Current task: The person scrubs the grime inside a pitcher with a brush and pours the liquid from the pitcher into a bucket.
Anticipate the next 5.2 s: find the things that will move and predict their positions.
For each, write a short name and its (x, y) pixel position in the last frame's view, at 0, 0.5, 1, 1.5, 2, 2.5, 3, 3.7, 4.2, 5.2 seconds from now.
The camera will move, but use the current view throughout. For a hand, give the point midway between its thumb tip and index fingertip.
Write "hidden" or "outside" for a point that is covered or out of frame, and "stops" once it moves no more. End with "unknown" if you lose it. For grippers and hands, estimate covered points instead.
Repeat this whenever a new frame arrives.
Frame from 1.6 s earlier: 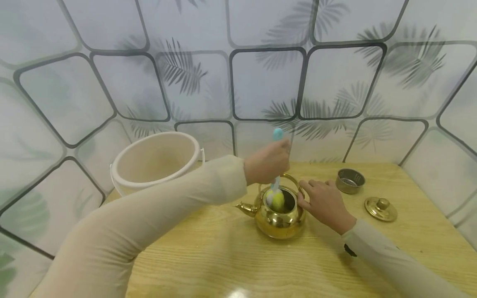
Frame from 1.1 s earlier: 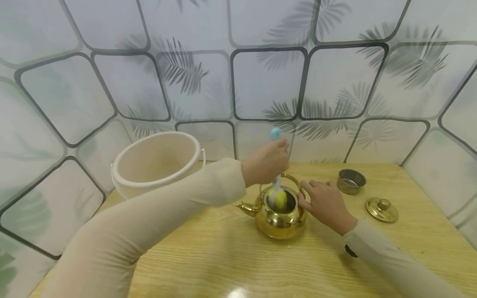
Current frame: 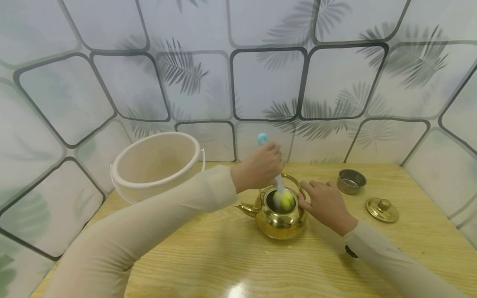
blue-handled yellow sponge brush: (278, 179) (279, 179) (277, 179) (278, 180) (274, 180) (272, 178) (272, 177) (274, 178) (276, 177) (263, 175)
left hand: (274, 176) (277, 177) (277, 180) (275, 181) (271, 182) (268, 176) (268, 175) (271, 174) (273, 176) (256, 174)

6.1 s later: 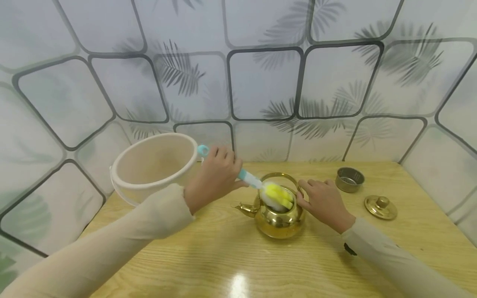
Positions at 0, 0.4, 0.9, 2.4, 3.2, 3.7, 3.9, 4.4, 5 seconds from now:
blue-handled yellow sponge brush: (248, 178) (245, 179) (247, 176) (231, 179) (225, 171) (232, 158) (239, 155) (251, 154) (253, 158)
left hand: (238, 179) (236, 181) (237, 175) (218, 183) (212, 179) (224, 168) (231, 165) (241, 161) (244, 164)

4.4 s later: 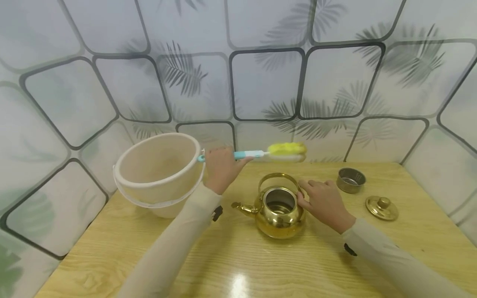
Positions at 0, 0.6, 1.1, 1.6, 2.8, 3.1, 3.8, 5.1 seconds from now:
blue-handled yellow sponge brush: (253, 154) (255, 158) (256, 163) (253, 167) (251, 178) (251, 179) (250, 182) (249, 183)
left hand: (242, 161) (245, 164) (248, 169) (244, 173) (241, 183) (240, 182) (238, 186) (238, 181)

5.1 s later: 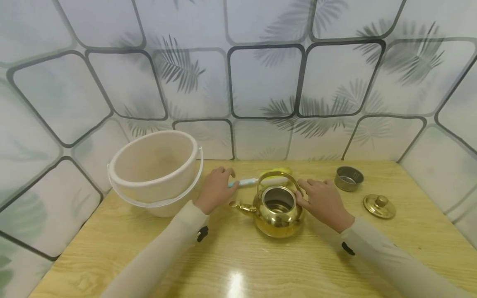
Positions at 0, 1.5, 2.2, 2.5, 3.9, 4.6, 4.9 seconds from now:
gold metal teapot pitcher: (279, 214) (279, 213) (280, 213) (280, 212) (263, 165) (224, 128) (204, 125)
left hand: (236, 179) (262, 212) (263, 211) (263, 211) (244, 167) (207, 137) (186, 136)
right hand: (300, 189) (292, 209) (291, 209) (291, 210) (278, 159) (240, 122) (220, 119)

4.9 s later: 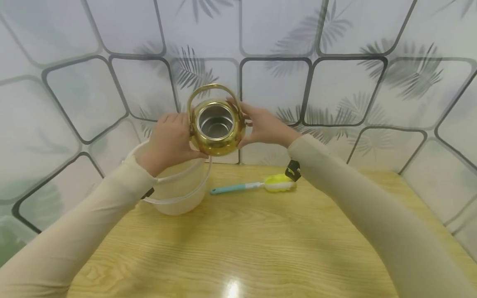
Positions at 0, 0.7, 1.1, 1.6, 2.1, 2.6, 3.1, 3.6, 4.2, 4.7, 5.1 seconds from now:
gold metal teapot pitcher: (217, 127) (184, 122) (178, 127) (175, 130) (172, 129) (172, 127) (170, 126) (169, 123) stops
left hand: (200, 138) (169, 133) (165, 132) (163, 133) (158, 132) (157, 129) (154, 126) (152, 122) stops
right hand: (232, 123) (200, 119) (194, 126) (194, 129) (186, 128) (185, 129) (184, 131) (183, 130) stops

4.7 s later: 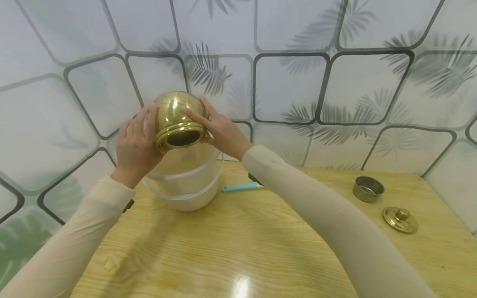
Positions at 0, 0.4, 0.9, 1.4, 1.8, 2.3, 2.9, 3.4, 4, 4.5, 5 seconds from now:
left hand: (164, 121) (163, 122) (164, 122) (163, 121) (162, 121) (159, 119) (157, 117) (156, 118) stops

